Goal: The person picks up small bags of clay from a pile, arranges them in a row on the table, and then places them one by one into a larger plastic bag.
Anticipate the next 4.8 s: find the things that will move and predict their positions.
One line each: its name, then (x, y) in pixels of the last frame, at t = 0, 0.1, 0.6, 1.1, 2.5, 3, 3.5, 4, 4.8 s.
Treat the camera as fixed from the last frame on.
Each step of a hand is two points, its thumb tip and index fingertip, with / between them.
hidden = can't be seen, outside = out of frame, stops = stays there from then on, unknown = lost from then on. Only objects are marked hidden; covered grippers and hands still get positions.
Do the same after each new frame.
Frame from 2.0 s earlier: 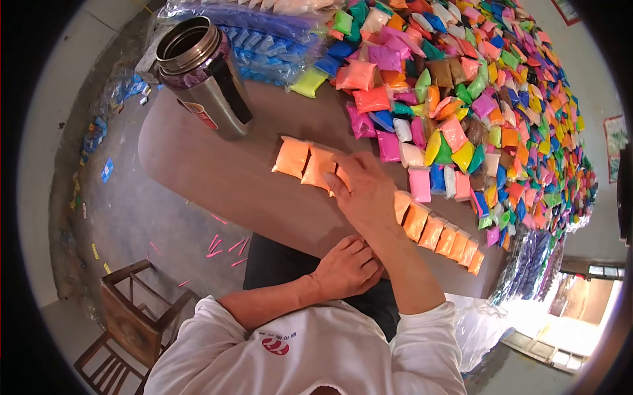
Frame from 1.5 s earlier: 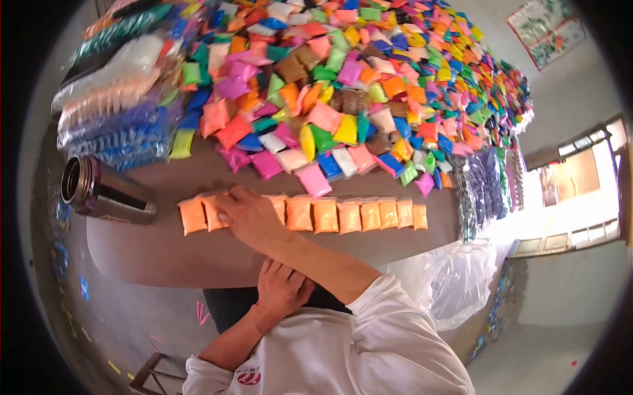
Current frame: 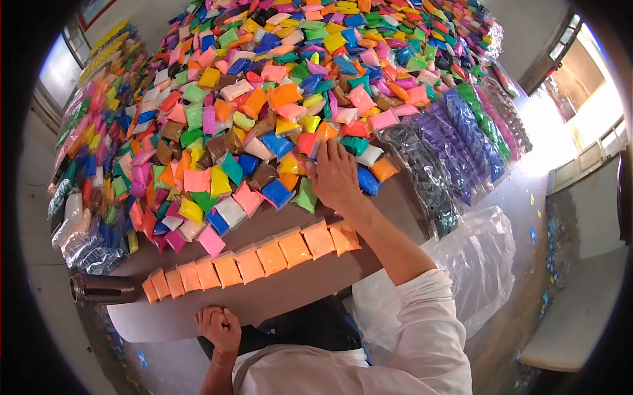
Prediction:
right hand: (312, 166)/(324, 143) (319, 160)/(328, 141) (279, 154)/(288, 113) (293, 171)/(292, 142) (300, 152)/(294, 131) (237, 151)/(240, 128) (261, 146)/(261, 140) (251, 161)/(253, 154) (268, 159)/(266, 152)

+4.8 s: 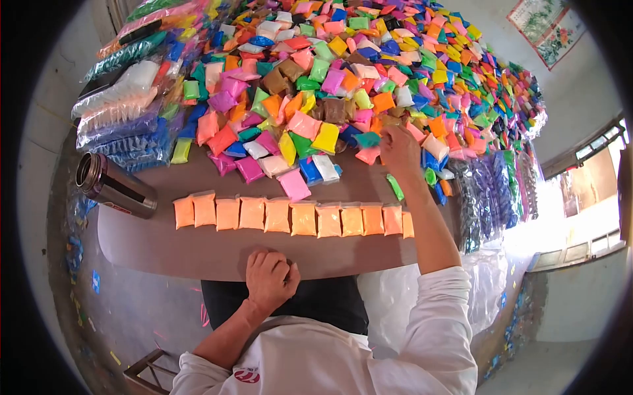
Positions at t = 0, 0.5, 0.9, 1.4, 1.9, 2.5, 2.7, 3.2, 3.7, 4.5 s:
light orange clay packet: hidden hidden hidden hidden hidden hidden hidden (393, 157) (321, 237) (293, 255)
right hand: (383, 140)/(383, 133) (309, 127)/(308, 104) (378, 124)/(377, 111) (343, 122)/(337, 113) (369, 112)/(363, 100) (348, 118)/(359, 112) (343, 116)/(354, 108) (392, 156)/(390, 148) (321, 246)/(324, 234) (296, 258)/(297, 253)

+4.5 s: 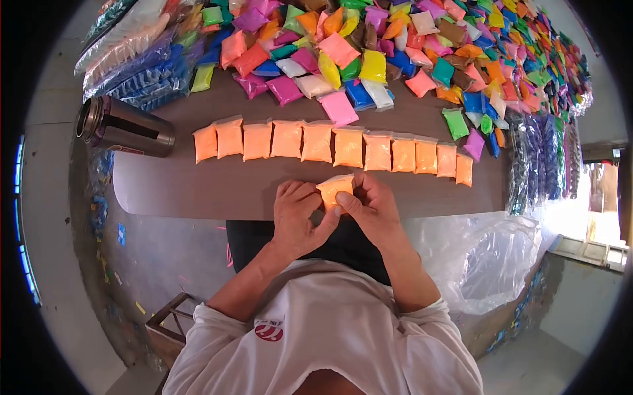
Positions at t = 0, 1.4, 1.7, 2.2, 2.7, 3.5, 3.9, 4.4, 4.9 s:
light orange clay packet: (335, 191) (478, 175) (480, 170) (479, 177) stops
right hand: (338, 194)/(339, 189) (478, 177)/(489, 177) (463, 172)/(471, 174) (437, 158)/(442, 159) (380, 156)/(391, 152) (328, 141)/(334, 136) (261, 143)/(279, 129) (328, 219)/(339, 223) (492, 264)/(494, 262)

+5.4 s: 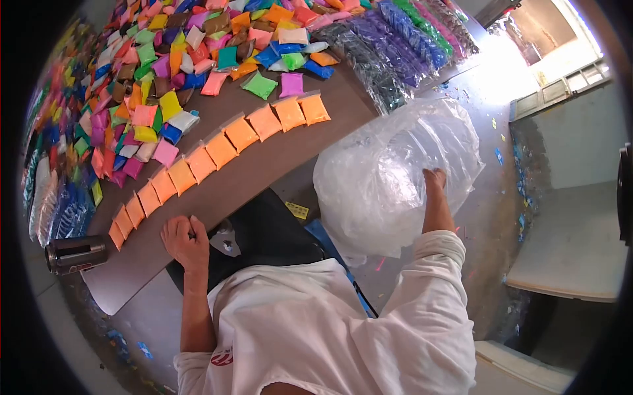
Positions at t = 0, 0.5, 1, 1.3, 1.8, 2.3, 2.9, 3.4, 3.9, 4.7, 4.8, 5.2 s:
long clear plastic bag: hidden (483, 156) (250, 170) (209, 198) (198, 203) (202, 205) (206, 200) (199, 207) (205, 204) (205, 208) (199, 212) (192, 209)
left hand: (191, 218)/(190, 229) (191, 218)/(190, 230) (178, 230)/(186, 234) (159, 237)/(174, 219) (167, 235)/(177, 221) (175, 231)/(178, 217) (177, 225)/(181, 221) (169, 225)/(180, 225) (162, 223)/(178, 228) (169, 223)/(182, 235) (171, 225)/(182, 235) (174, 226)/(183, 233)
right hand: (424, 168)/(429, 171) (485, 154)/(482, 155) (326, 131)/(300, 121) (264, 152)/(251, 149) (229, 179)/(222, 163) (246, 171)/(234, 159) (249, 160)/(248, 157) (235, 181)/(235, 162) (263, 143)/(262, 150) (231, 203)/(199, 165) (212, 208)/(185, 185) (180, 164)/(178, 153)

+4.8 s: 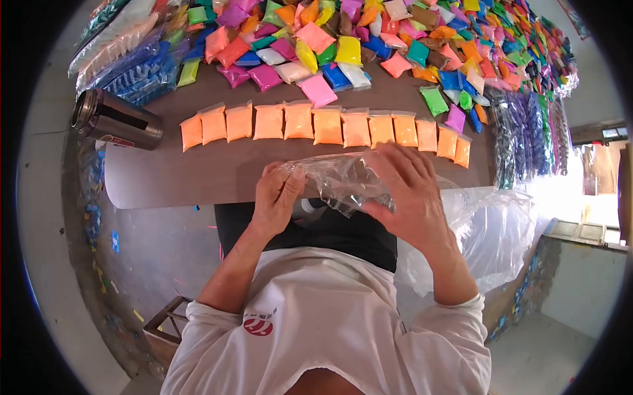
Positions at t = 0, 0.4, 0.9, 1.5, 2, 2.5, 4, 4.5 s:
long clear plastic bag: (344, 180) (356, 178) (357, 171) (371, 179) (367, 179) (371, 183) (379, 175) (372, 179)
left hand: (301, 172)/(299, 188) (307, 176)/(303, 187) (311, 182)/(304, 180) (315, 181)/(309, 180) (312, 174)/(307, 181) (305, 175)/(307, 171) (306, 176)/(303, 179) (310, 182)/(305, 179)
right hand: (377, 191)/(377, 154) (383, 130)/(388, 119) (373, 108)/(375, 102) (361, 121)/(364, 121) (327, 126)/(329, 109) (371, 68)/(377, 67) (335, 207)/(343, 193) (328, 212)/(327, 196)

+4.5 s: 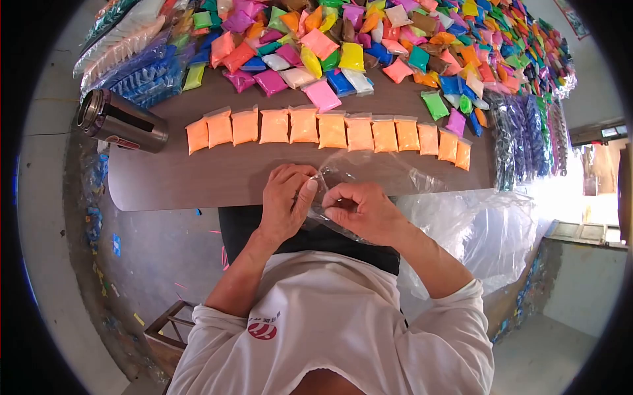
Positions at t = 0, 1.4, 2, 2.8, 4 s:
long clear plastic bag: (376, 182) (368, 172) (374, 175) (376, 180) (357, 176)
left hand: (316, 184)/(311, 182) (309, 183)/(298, 158) (310, 181)/(305, 164) (293, 170)/(299, 163) (286, 168)/(293, 160)
right hand: (334, 214)/(332, 198) (310, 199)/(294, 165) (331, 213)/(325, 178) (307, 200)/(303, 185) (343, 214)/(347, 182)

